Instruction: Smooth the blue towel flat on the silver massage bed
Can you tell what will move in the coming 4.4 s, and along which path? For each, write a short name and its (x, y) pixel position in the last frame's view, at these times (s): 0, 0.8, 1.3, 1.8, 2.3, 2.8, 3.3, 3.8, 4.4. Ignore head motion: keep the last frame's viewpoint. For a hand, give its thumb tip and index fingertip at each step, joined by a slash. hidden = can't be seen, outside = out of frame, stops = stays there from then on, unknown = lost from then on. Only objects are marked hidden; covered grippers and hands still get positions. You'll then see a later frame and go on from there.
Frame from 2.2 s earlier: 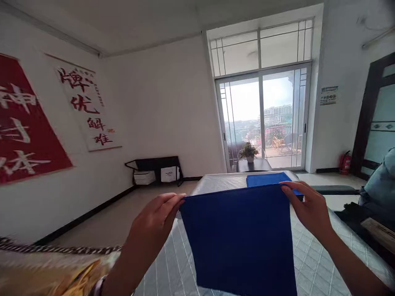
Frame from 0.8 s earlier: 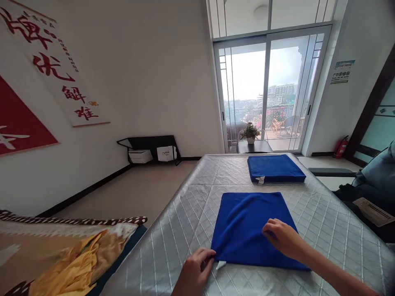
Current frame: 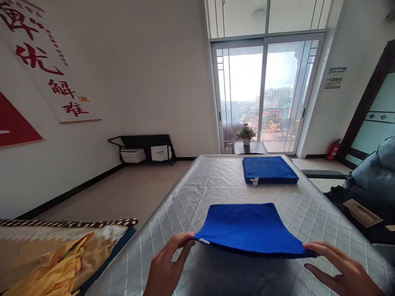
blue towel: (247, 229) (249, 228) (247, 214) (246, 223) (245, 226) (243, 228) stops
left hand: (193, 244)/(194, 238) (197, 178)/(198, 176) (207, 231)/(208, 238) (207, 247)/(210, 252) (202, 252)/(205, 254) (200, 257)/(202, 257) (202, 258)/(203, 257) (230, 242)/(233, 238) (270, 246)/(263, 222)
right hand: (312, 270)/(303, 249) (305, 190)/(302, 187) (295, 238)/(291, 236) (295, 260)/(289, 259) (304, 273)/(289, 265) (302, 272)/(286, 270) (277, 248)/(274, 237) (272, 242)/(273, 225) (272, 244)/(274, 225)

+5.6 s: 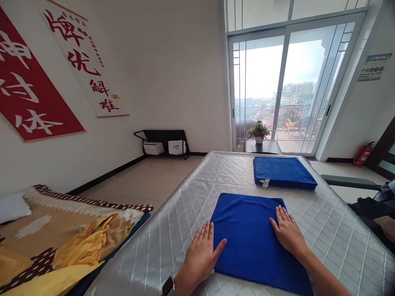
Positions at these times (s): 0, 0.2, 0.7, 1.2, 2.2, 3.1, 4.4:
left hand: (226, 242)/(215, 223) (256, 233)/(246, 213) (277, 227)/(268, 209) (238, 213)/(229, 201) (232, 212)/(223, 200) (282, 213)/(275, 201) (231, 201)/(225, 193)
right hand: (271, 220)/(277, 208) (274, 221)/(278, 209) (278, 222)/(281, 209) (277, 220)/(281, 209) (272, 209)/(276, 200) (277, 211)/(277, 201) (272, 208)/(275, 199)

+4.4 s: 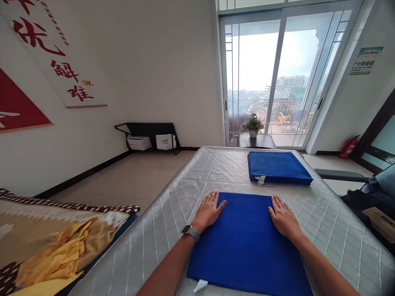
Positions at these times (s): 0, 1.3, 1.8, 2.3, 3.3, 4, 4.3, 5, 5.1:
blue towel: (246, 238) (248, 237) (247, 237) (246, 238) (248, 237) (246, 233) (246, 228) (249, 224) (249, 224)
left hand: (225, 203)/(219, 193) (216, 197)/(219, 193) (214, 195)/(216, 191) (214, 195)/(216, 194) (220, 192)/(217, 192) (219, 192)/(215, 191) (219, 187)/(216, 187) (223, 185)/(219, 184) (222, 185)/(220, 185)
right hand: (270, 209)/(273, 198) (279, 204)/(277, 195) (277, 205)/(278, 195) (277, 208)/(276, 197) (279, 208)/(278, 197) (277, 195)/(277, 197) (276, 191)/(275, 192) (278, 187)/(276, 187) (279, 188)/(277, 187)

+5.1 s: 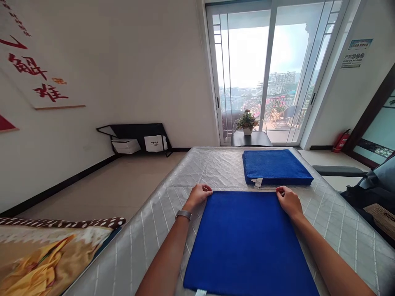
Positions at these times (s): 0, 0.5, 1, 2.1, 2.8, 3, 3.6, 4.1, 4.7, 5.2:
left hand: (214, 193)/(212, 192) (214, 193)/(211, 192) (210, 194)/(209, 193) (290, 209)/(282, 197) (230, 203)/(221, 193) (229, 203)/(220, 193) (226, 203)/(218, 193) (230, 201)/(222, 193) (281, 218)/(276, 204) (235, 216)/(226, 201)
right hand: (279, 192)/(276, 191) (264, 200)/(267, 190) (267, 203)/(271, 192) (277, 210)/(275, 196) (273, 207)/(274, 195) (272, 207)/(274, 195) (271, 220)/(274, 206) (277, 221)/(279, 207) (280, 223)/(279, 207) (278, 221)/(279, 207)

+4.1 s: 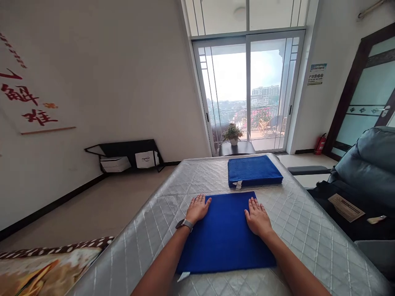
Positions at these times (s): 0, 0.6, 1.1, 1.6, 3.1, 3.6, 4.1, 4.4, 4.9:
blue towel: (228, 229) (228, 229) (226, 229) (224, 227) (224, 228) (226, 227) (223, 227) (221, 228) (218, 230)
left hand: (211, 201)/(205, 195) (249, 208)/(247, 199) (214, 211)/(208, 201) (205, 211)/(199, 202) (254, 241)/(252, 219) (229, 223)/(223, 210) (207, 226)/(201, 213) (204, 227)/(198, 213) (204, 228)/(197, 214)
right hand: (246, 211)/(250, 201) (249, 212)/(250, 201) (247, 211)/(250, 201) (244, 211)/(247, 200) (250, 224)/(250, 210) (247, 221)/(251, 208) (245, 221)/(249, 208) (244, 222)/(248, 209) (243, 233)/(248, 217)

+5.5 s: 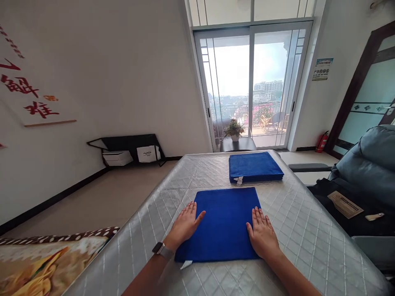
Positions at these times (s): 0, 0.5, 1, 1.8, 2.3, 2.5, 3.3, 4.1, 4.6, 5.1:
left hand: (207, 216)/(202, 206) (249, 237)/(246, 217) (211, 250)/(208, 227) (201, 254)/(193, 230) (198, 249)/(187, 229) (197, 251)/(186, 233) (246, 264)/(248, 236) (197, 257)/(189, 235) (194, 260)/(186, 237) (194, 260)/(185, 237)
right hand: (248, 224)/(253, 211) (250, 225)/(254, 211) (249, 225)/(253, 211) (247, 240)/(252, 222) (248, 246)/(253, 227) (250, 245)/(254, 227) (251, 247)/(255, 228) (250, 246)/(254, 227) (249, 248)/(253, 229) (244, 222)/(249, 208)

